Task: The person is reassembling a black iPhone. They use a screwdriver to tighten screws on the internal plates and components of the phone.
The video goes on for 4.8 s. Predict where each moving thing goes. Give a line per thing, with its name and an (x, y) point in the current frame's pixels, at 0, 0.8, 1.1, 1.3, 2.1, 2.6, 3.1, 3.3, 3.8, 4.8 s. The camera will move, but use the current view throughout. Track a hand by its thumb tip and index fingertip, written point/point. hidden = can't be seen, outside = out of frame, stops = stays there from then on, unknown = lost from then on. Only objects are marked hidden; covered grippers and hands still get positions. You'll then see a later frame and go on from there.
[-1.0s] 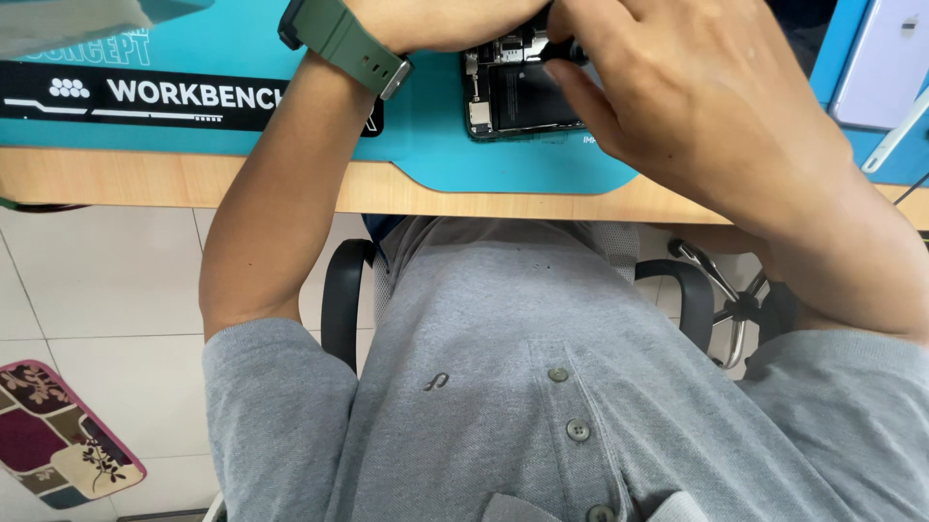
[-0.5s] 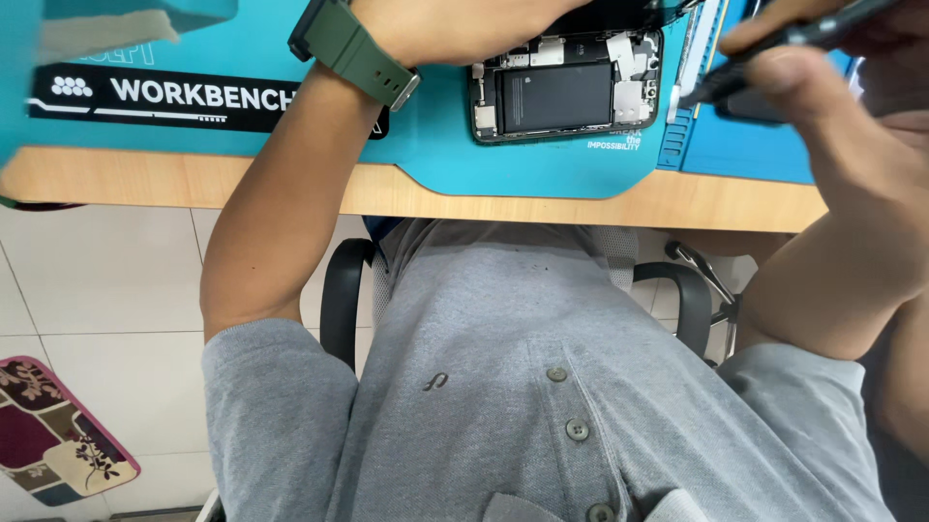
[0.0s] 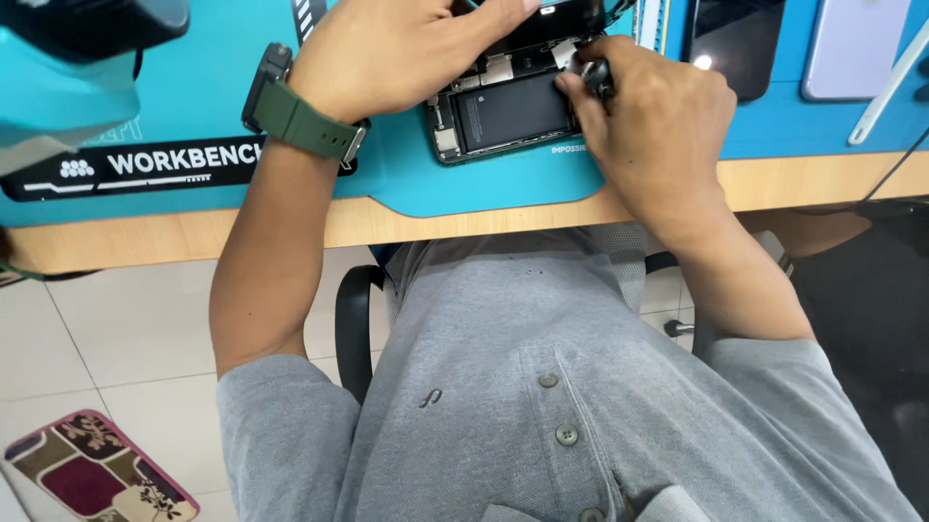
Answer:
black iPhone: (517, 96) (549, 92) (544, 97) (553, 97) (554, 96) (563, 83) (547, 87) (548, 87) (542, 82) (587, 92)
black precision screwdriver: (597, 75) (583, 68) (580, 73) (583, 77) (596, 83) (705, 60) (803, 40) (839, 32) (820, 36) (857, 20)
left hand: (525, 10)/(472, 24) (564, 62)/(535, 35) (508, 82)/(525, 52) (503, 90)/(524, 65) (512, 82)/(521, 58) (533, 139)/(516, 101) (526, 152)/(516, 103) (520, 167)/(516, 106) (522, 149)/(545, 84) (588, 144)/(581, 79)
right hand: (569, 82)/(601, 71) (554, 75)/(609, 90) (558, 88)/(599, 92) (561, 87)/(599, 99) (559, 96)/(583, 127) unknown

